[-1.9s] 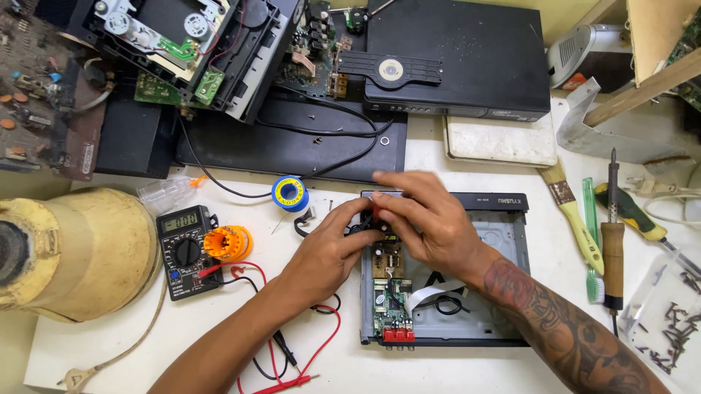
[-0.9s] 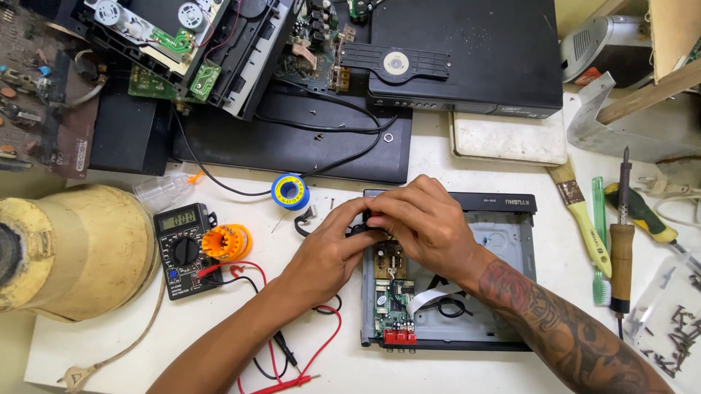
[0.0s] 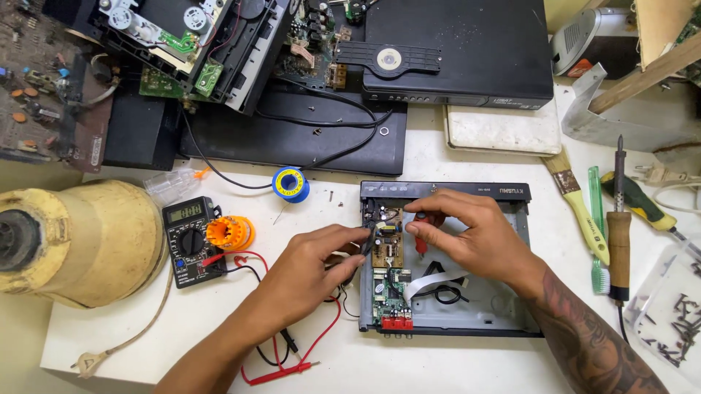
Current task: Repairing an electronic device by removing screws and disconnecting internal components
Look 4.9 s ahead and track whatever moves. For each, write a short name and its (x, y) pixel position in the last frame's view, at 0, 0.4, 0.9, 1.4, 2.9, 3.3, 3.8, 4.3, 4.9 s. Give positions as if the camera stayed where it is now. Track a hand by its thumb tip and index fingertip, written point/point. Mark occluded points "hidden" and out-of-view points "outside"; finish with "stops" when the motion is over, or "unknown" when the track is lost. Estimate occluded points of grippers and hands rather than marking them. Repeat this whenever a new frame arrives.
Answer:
small red-handled screwdriver: (423, 232) (452, 211) (472, 222) (611, 195) (585, 195) (571, 196) (568, 196) (562, 191) hidden
black cable bundle with connector: (355, 254) (360, 270) (356, 273) stops
small dark screw: (341, 205) (341, 205) (341, 205) (341, 205) (341, 205) (341, 205) hidden hidden (404, 220)
left hand: (361, 259)/(371, 234) (370, 267)/(376, 244) (359, 252)/(366, 227) (322, 187)/(333, 157) (314, 159)/(312, 160) (326, 175)/(328, 170) (323, 159)/(328, 143) (327, 208)/(337, 209) (398, 219)/(397, 180)
right hand: (411, 228)/(405, 210) (428, 207)/(414, 196) (441, 229)/(434, 214) (569, 190)/(568, 185) (537, 195)/(542, 199) (529, 199)/(528, 187) (524, 201)/(523, 190) (523, 197)/(518, 181) (422, 226)/(405, 213)

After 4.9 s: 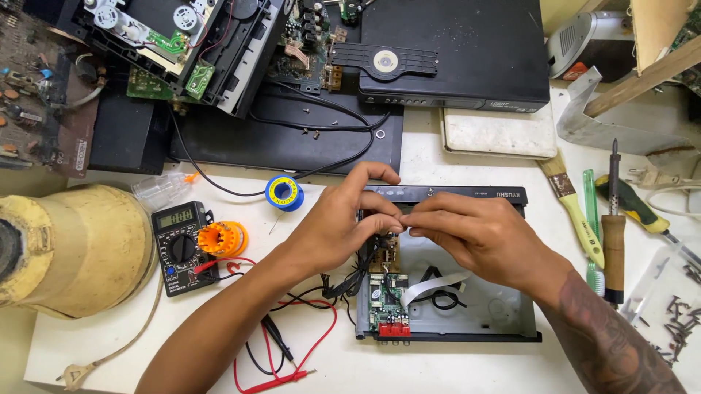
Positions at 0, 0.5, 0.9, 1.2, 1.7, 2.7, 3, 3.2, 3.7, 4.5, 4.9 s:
left hand: (395, 224)/(394, 185) (380, 211)/(384, 195) (369, 217)/(379, 201) (367, 215)/(378, 201) (366, 214)/(378, 201) (368, 222)/(380, 210) stops
right hand: (421, 232)/(403, 219) (414, 209)/(411, 211) (408, 213)/(401, 212) (406, 210)/(402, 213) (405, 215)/(401, 216) (420, 192)/(416, 179) (418, 194)/(414, 184) (416, 195)/(412, 186) (414, 199)/(410, 190) (407, 199)/(409, 180) (413, 196)/(403, 167)

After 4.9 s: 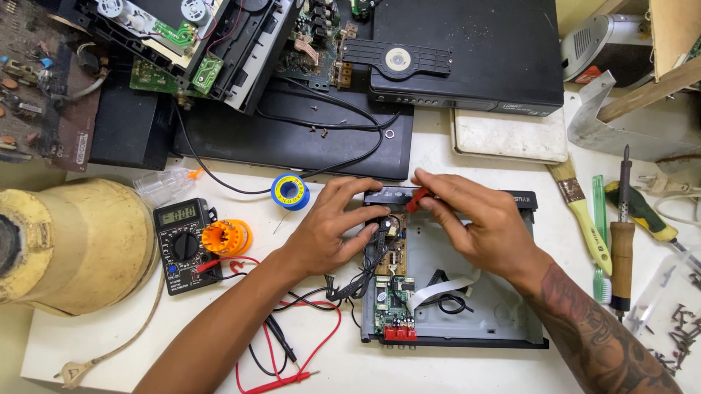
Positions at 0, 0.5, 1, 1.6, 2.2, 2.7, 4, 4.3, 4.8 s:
small red-handled screwdriver: (416, 199) (415, 204) (410, 209) (402, 248) (405, 278) (435, 194) (413, 207) stops
left hand: (376, 224)/(388, 211) (376, 223)/(387, 211) (375, 224)/(385, 211) (375, 223)/(386, 211) (375, 225)/(387, 211) (388, 235)/(398, 222) (385, 235)/(397, 222) (386, 235)/(398, 222) (399, 221)/(403, 211)
right hand: (424, 200)/(415, 170) (415, 206)/(412, 186) (402, 220)/(400, 201) (423, 218)/(394, 220) (418, 275)/(413, 265) (433, 210)/(448, 170) (415, 215)/(412, 195) (417, 215)/(421, 192) (423, 214)/(421, 195)

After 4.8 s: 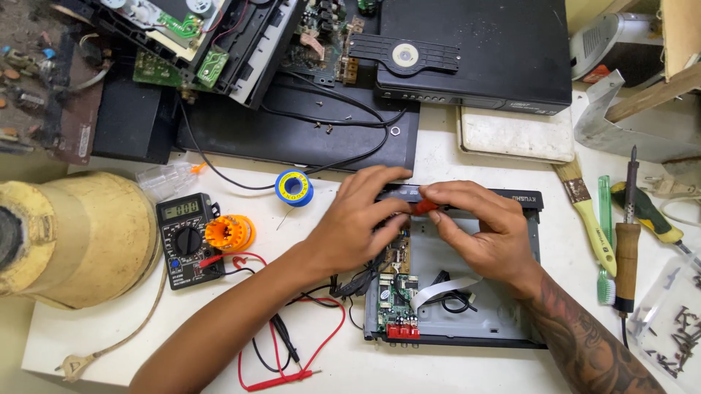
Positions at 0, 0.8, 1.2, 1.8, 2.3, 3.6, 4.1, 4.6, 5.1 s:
small red-handled screwdriver: (424, 206) (426, 218) (491, 219) (525, 183) (522, 184) hidden hidden hidden hidden
small silver screw: (319, 103) (319, 103) (319, 103) hidden hidden (436, 217) (425, 219) hidden hidden
left hand: (404, 219)/(408, 209) (412, 220)/(411, 214) (419, 205)/(423, 202) (322, 125)/(334, 118) (310, 105)/(323, 91) (428, 217)/(430, 189) (415, 219)/(427, 186) (387, 195)/(397, 174) (380, 200)/(386, 189)
right hand: (429, 212)/(428, 193) (437, 229)/(434, 225) (505, 236)/(525, 222) (538, 185)/(562, 173) (537, 185)/(554, 173) (478, 211)/(454, 194) (436, 215)/(426, 212) (424, 215)/(419, 213) (421, 223)/(405, 213)

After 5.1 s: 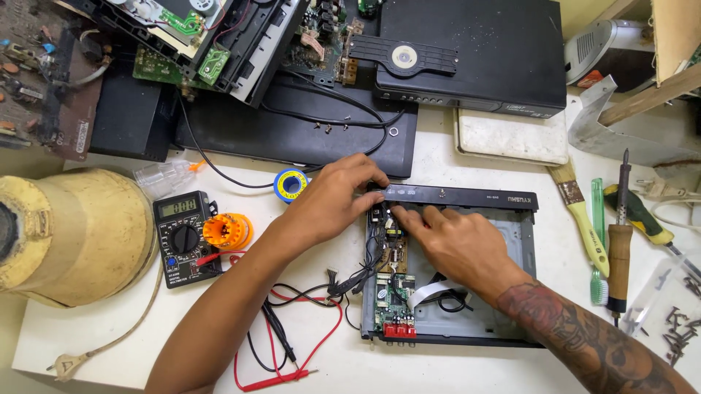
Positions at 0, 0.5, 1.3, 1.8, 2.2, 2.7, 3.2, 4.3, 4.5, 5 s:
left hand: (379, 198)/(385, 188) (379, 199)/(385, 188) (378, 198)/(384, 186) (379, 196)/(384, 186) (379, 204)/(387, 187) (379, 203)/(389, 185) (385, 217)/(392, 186) (391, 240)/(391, 231) stops
right hand: (419, 222)/(403, 212) (424, 225)/(397, 208) (440, 224)/(422, 216) (426, 234)/(413, 218) (425, 227)/(405, 211) (427, 223)/(418, 212) (420, 221)/(415, 216) (415, 213)/(408, 213) stops

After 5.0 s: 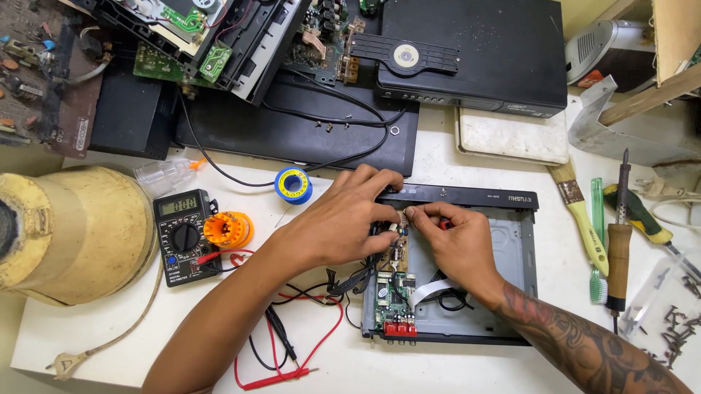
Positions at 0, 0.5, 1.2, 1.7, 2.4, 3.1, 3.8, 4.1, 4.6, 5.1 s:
small red-handled screwdriver: (444, 224) (441, 226) (445, 191) (435, 194) (433, 195) (410, 205) (417, 199) (415, 198) (416, 199) (413, 207)
right hand: (412, 212)/(410, 214) (409, 212)/(410, 220) (440, 192)/(444, 165) (427, 195)/(430, 178) (423, 196)/(426, 179) (414, 210)/(398, 185) (415, 204)/(411, 187) (416, 195)/(412, 175) (412, 206)/(412, 181) (414, 213)/(402, 200)

